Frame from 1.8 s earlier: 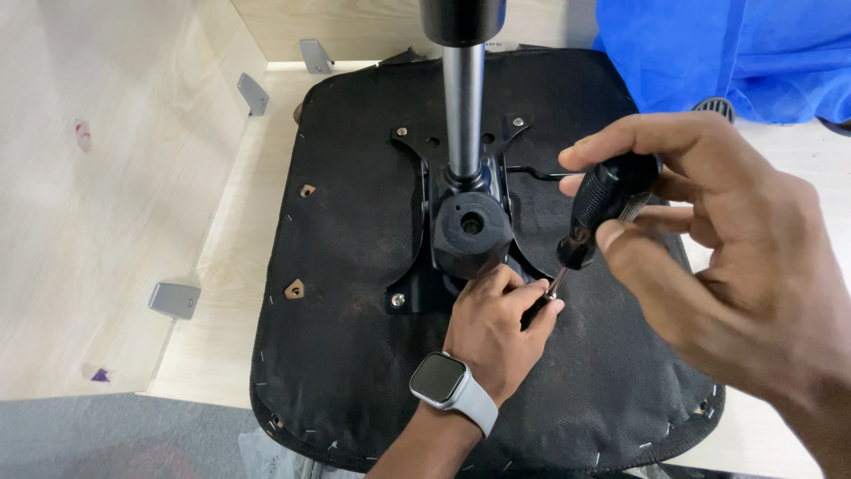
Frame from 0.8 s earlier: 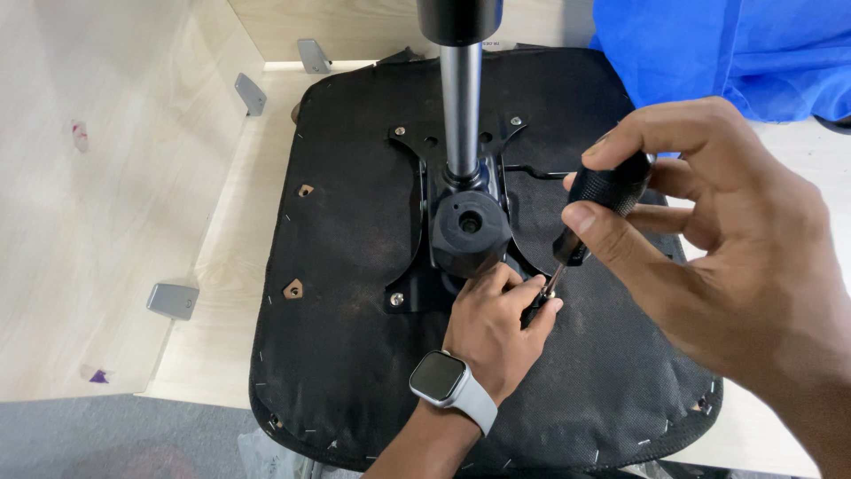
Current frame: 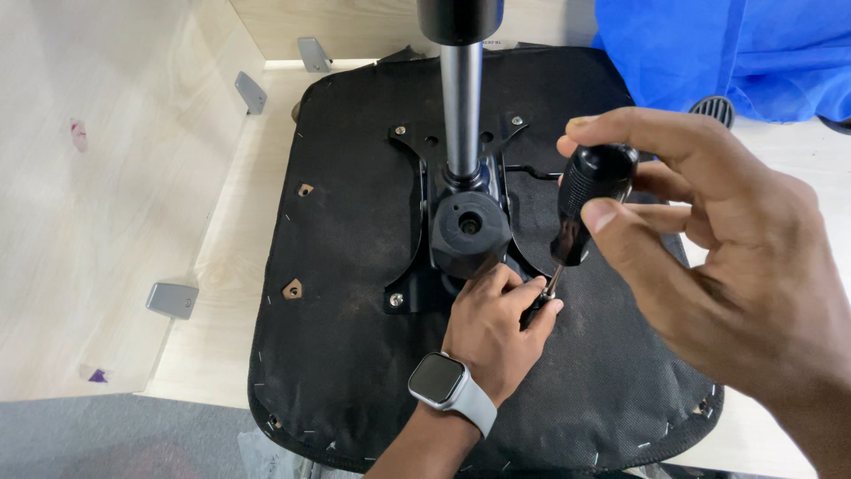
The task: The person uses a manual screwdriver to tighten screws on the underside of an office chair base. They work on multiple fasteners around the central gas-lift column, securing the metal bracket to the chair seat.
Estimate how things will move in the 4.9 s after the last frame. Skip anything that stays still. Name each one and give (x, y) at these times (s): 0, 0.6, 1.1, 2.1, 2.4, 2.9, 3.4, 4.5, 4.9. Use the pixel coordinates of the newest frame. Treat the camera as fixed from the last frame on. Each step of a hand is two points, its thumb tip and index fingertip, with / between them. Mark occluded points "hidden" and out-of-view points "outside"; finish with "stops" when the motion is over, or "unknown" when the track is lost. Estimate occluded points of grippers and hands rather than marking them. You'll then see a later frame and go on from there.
black-handled screwdriver: (588, 200) (588, 200) (583, 204) (589, 200) (609, 204) (608, 208) (602, 199) (585, 205) (602, 205)
right hand: (605, 204)/(596, 140) (588, 210)/(582, 151) (567, 224)/(579, 161) (623, 202)/(602, 147) (580, 212)/(616, 153) (575, 222)/(596, 163) (628, 203)/(618, 138) (580, 215)/(582, 154) (576, 226)/(587, 163)

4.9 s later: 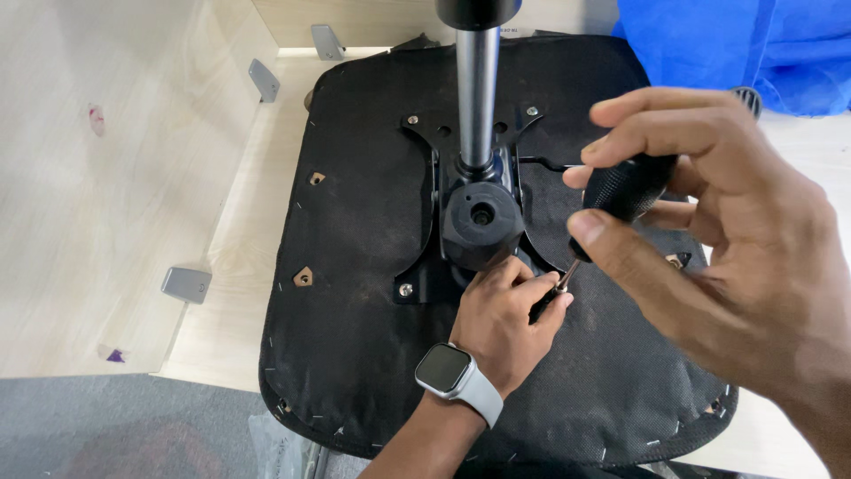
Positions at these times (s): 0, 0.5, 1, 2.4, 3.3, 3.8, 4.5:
black-handled screwdriver: (620, 197) (611, 185) (596, 185) (595, 191) (597, 188) (585, 182) (583, 185)
right hand: (591, 219)/(604, 152) (626, 191)/(616, 116) (585, 203)/(596, 130) (580, 202)/(589, 149) (620, 191)/(611, 123) (585, 195)/(598, 116) (590, 200)/(596, 119)

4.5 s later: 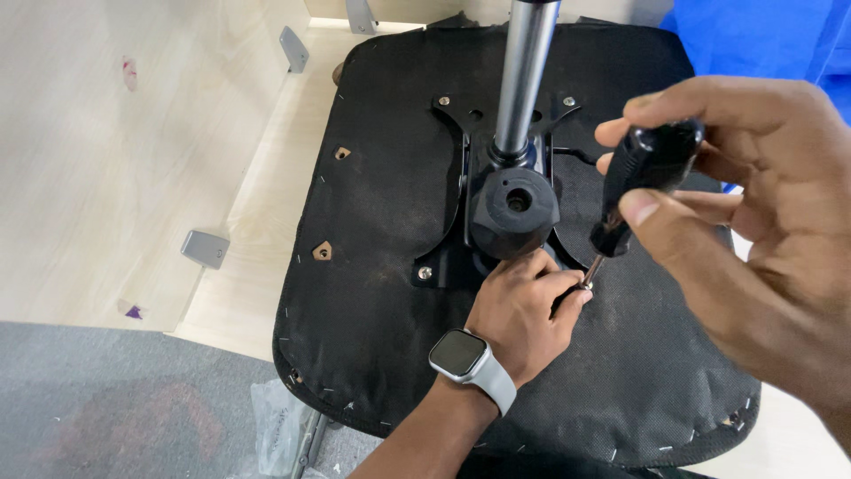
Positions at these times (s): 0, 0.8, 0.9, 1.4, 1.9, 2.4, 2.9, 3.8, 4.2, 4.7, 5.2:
black-handled screwdriver: (641, 176) (650, 178) (656, 179) (649, 181) (655, 186) (651, 174) (643, 191) (658, 180) (668, 177) (659, 180) (668, 179)
right hand: (647, 192)/(666, 105) (648, 195)/(657, 123) (666, 185)/(678, 113) (631, 202)/(663, 137) (630, 215)/(666, 137) (664, 191)/(666, 104) (623, 216)/(639, 143) (653, 207)/(682, 97) (692, 185)/(708, 93) (612, 200)/(675, 117) (671, 202)/(686, 112)

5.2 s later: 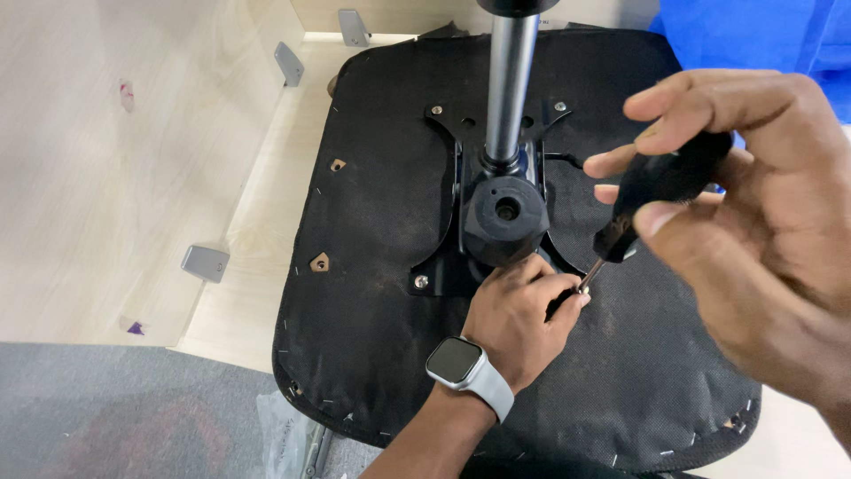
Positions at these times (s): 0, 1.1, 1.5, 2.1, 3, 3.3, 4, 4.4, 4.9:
black-handled screwdriver: (652, 186) (626, 195) (647, 187) (638, 182) (645, 177) (648, 185) (640, 183) (632, 195) (641, 196)
left hand: (585, 298)/(576, 281) (586, 297)/(577, 285) (585, 299)/(575, 287) (585, 300)/(574, 283) (594, 303)/(582, 279) (590, 293)/(587, 283) (594, 293)/(585, 279) (594, 294)/(583, 281) (603, 295)/(580, 285)
right hand: (656, 208)/(666, 122) (598, 222)/(605, 148) (660, 208)/(660, 117) (626, 208)/(655, 113) (712, 170)/(667, 111) (644, 209)/(657, 131) (647, 204)/(641, 113) (592, 228)/(632, 129) (631, 225)/(638, 127)

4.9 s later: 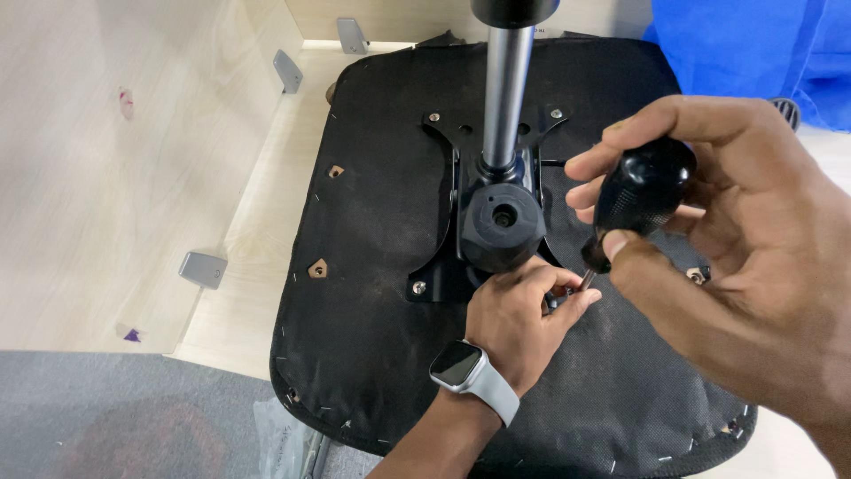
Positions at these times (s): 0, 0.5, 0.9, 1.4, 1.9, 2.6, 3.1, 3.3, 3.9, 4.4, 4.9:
black-handled screwdriver: (636, 200) (633, 197) (626, 200) (642, 194) (606, 214) (621, 198) (636, 204) (622, 196) (638, 201) (633, 200) (639, 191)
left hand: (600, 297)/(577, 287) (589, 298)/(584, 282) (593, 297)/(582, 288) (595, 297)/(589, 283) (596, 297)/(580, 287) (587, 303)/(582, 288) (587, 299)/(578, 293) (596, 299)/(580, 288) (579, 301)/(584, 276) (593, 302)/(582, 272) (581, 301)/(577, 284)
right hand: (627, 228)/(632, 131) (638, 238)/(642, 123) (613, 228)/(625, 137) (657, 217)/(642, 117) (648, 233)/(596, 155) (609, 235)/(629, 124) (585, 235)/(610, 150) (606, 230)/(637, 112) (590, 234)/(627, 134) (641, 235)/(632, 126) (655, 216)/(649, 123)

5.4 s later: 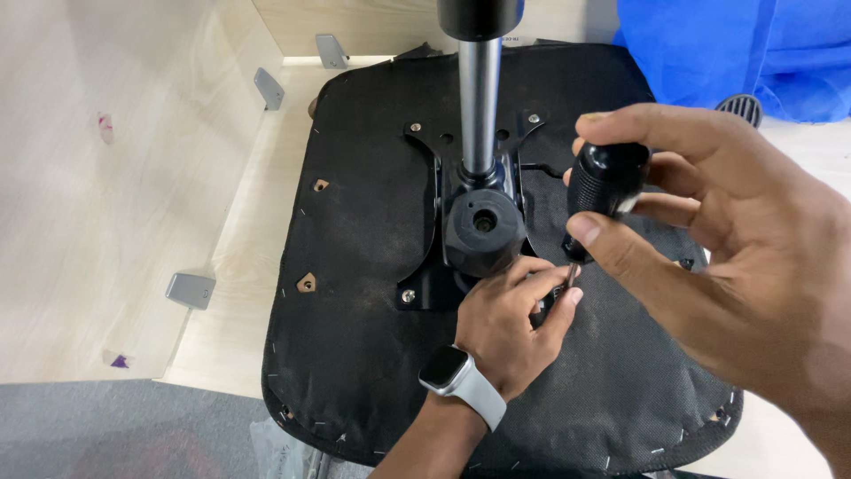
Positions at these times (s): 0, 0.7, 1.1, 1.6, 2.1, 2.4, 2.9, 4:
black-handled screwdriver: (602, 193) (591, 200) (601, 201) (534, 230) (581, 211) (610, 206) (612, 193) (628, 183)
silver screw: (566, 290) (569, 288) (573, 287) (575, 284) stops
left hand: (576, 298)/(571, 278) (587, 293)/(566, 284) (584, 293)/(572, 282) (572, 293)/(556, 292) (587, 290)/(582, 284) (584, 290)/(570, 285) (592, 287)/(584, 279) (588, 283)/(578, 280)
right hand: (591, 221)/(601, 134) (573, 238)/(589, 135) (592, 241)/(582, 135) (553, 277)/(531, 182) (624, 224)/(576, 156) (575, 246)/(601, 168) (618, 224)/(597, 134) (620, 224)/(611, 128)

